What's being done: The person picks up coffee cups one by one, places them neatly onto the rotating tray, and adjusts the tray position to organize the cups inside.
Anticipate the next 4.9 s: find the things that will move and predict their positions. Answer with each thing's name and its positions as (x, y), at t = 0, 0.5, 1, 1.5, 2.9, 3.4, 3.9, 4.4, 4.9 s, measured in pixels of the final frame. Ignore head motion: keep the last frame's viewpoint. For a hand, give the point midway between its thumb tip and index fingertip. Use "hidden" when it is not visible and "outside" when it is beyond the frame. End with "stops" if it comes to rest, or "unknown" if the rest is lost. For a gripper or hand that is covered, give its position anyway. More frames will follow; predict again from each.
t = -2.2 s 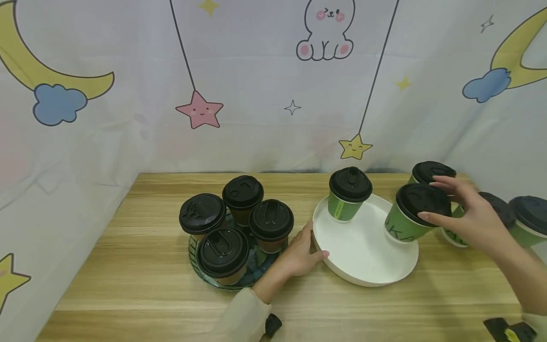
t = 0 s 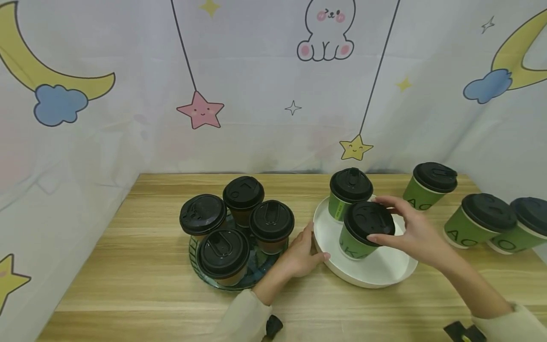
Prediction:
green coffee cup with black lid: (349, 192) (349, 192) (349, 192) (349, 192) (350, 187) (353, 187) (354, 186) (359, 187) (363, 190)
green coffee cup with black lid: (366, 230) (355, 229) (348, 227) (344, 228) (341, 226) (339, 224) (339, 222) (337, 218) (337, 215)
right hand: (365, 218) (354, 218) (346, 216) (342, 215) (362, 211) (377, 214) (385, 212) (401, 211) (423, 206)

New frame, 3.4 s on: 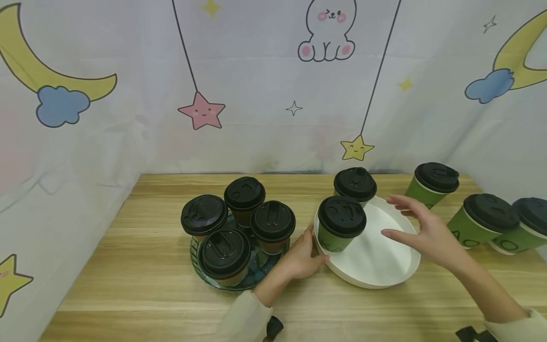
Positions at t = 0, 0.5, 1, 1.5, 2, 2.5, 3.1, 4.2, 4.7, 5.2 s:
green coffee cup with black lid: (355, 187) (355, 187) (360, 188) (364, 190) (365, 189) (368, 192) (372, 193) (374, 193) (376, 194) (378, 195)
green coffee cup with black lid: (340, 224) (340, 223) (338, 219) (338, 215) (338, 215) (338, 210) (338, 208) (339, 206) stops
right hand: (378, 214) (386, 212) (402, 211) (424, 206) (438, 202) (455, 198) (475, 197) (486, 201) stops

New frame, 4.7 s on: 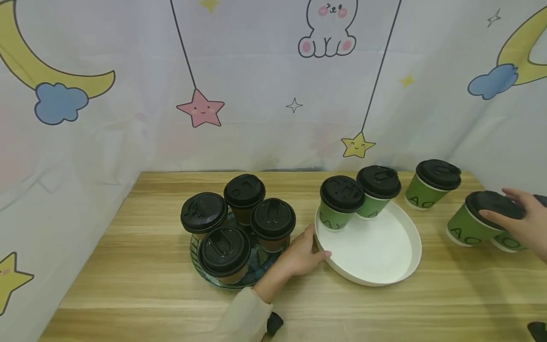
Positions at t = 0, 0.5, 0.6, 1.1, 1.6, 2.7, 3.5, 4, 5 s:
green coffee cup with black lid: (481, 219) (481, 219) (481, 219) (482, 219) (482, 218) (475, 215) (458, 217) (447, 218) (426, 223)
right hand: (488, 200) (487, 199) (487, 199) (487, 198) (490, 196) (488, 192) (466, 195) (450, 200) (424, 205)

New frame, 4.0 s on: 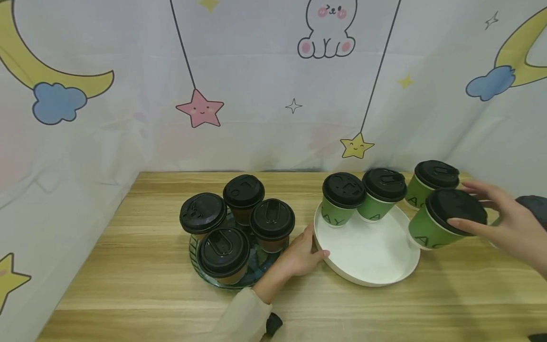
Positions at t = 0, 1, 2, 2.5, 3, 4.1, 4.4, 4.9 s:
green coffee cup with black lid: (446, 219) (426, 223) (399, 227) (385, 230) (374, 233) (356, 236) (351, 236) (347, 236)
right hand: (448, 201) (423, 206) (396, 211) (382, 215) (371, 217) (351, 222) (346, 223) (341, 223)

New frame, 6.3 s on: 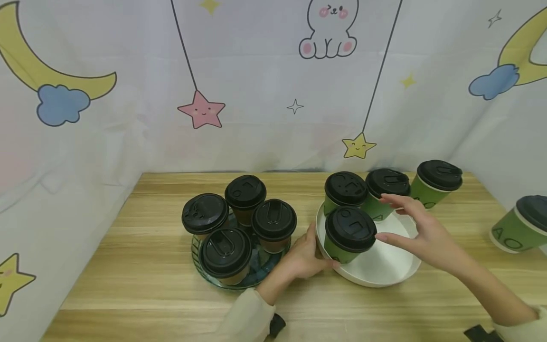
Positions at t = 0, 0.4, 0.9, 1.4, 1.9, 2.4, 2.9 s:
green coffee cup with black lid: (385, 193) (385, 193) (385, 194) (392, 199) (396, 201) (396, 201) (401, 206)
green coffee cup with black lid: (344, 193) (344, 193) (346, 193) (350, 187) (354, 186) (355, 186) (360, 186)
green coffee cup with black lid: (349, 235) (349, 235) (348, 235) (343, 227) (341, 224) (340, 222) (339, 217)
right hand: (373, 216) (388, 212) (403, 210) (414, 204) (437, 200) (458, 199) (480, 197)

